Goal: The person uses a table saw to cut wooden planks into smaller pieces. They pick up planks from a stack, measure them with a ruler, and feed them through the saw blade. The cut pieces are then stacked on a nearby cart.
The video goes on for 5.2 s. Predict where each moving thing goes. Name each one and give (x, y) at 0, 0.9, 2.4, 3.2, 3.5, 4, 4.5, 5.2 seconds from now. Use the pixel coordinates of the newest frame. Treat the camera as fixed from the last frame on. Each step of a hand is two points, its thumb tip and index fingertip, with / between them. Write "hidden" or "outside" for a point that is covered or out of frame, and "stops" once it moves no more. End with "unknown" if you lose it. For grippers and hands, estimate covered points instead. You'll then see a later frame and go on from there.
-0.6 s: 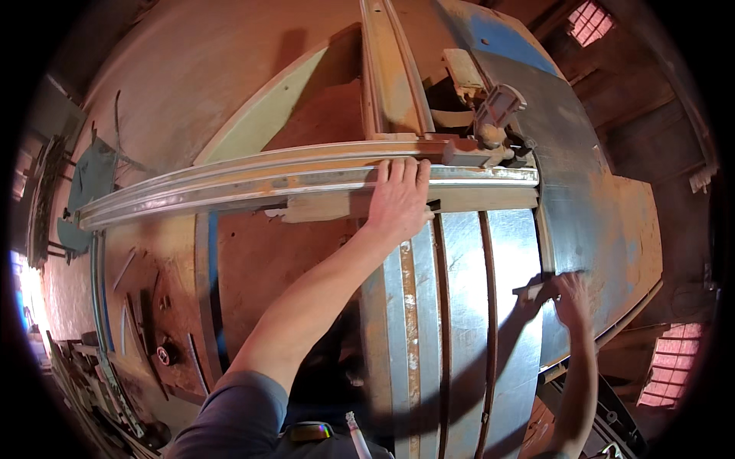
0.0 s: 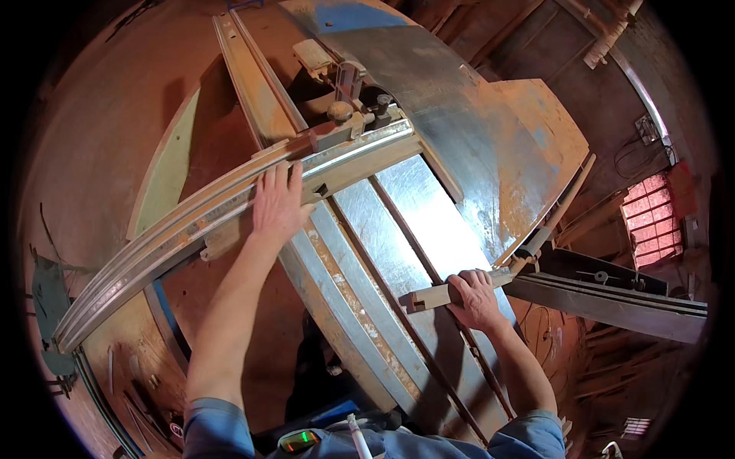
long wooden plank: (316, 187) (365, 202) (389, 157) (387, 154) (386, 155) (377, 157) stops
metal sliding saw table with fence: (408, 275) (396, 280) (396, 280) (396, 280) (396, 280) (396, 276) (404, 271) (410, 260)
left hand: (308, 207)/(295, 166) (280, 264)/(289, 240) (329, 190)/(316, 156) (330, 188)/(321, 156) (329, 186)/(322, 154) (330, 184)/(321, 154) (335, 184)/(325, 154) (344, 188)/(338, 164)
right hand: (451, 306)/(452, 280) (447, 306)/(450, 281) (445, 304)/(449, 281) (414, 281)/(419, 249) (339, 189)/(357, 176) (334, 191)/(356, 176) (345, 197)/(361, 174) (453, 140)/(445, 123)

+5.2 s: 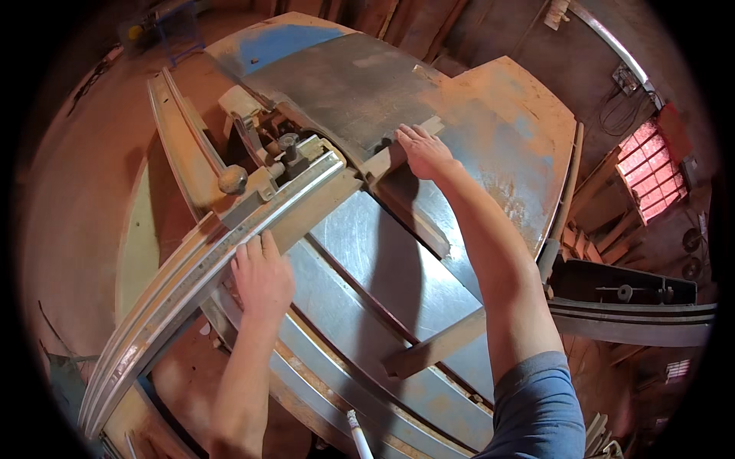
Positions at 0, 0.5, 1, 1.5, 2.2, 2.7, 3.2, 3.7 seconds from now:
long wooden plank: (308, 211) (304, 224) (446, 339) (444, 346) outside hidden hidden hidden
notched wooden plank piece: (446, 342) (446, 342) (446, 342) (455, 342) outside hidden hidden hidden
short wooden plank piece: (402, 150) (483, 189) (503, 398) (493, 431) outside hidden hidden hidden
metal sliding saw table with fence: (385, 327) (390, 340) (429, 393) stops
left hand: (282, 260)/(267, 234) (285, 262)/(269, 249) (407, 373)/(400, 350) (415, 392)/(406, 377) outside unknown
right hand: (414, 153)/(399, 133) (495, 204)/(499, 188) (497, 371)/(477, 376) (490, 400)/(470, 397) outside unknown

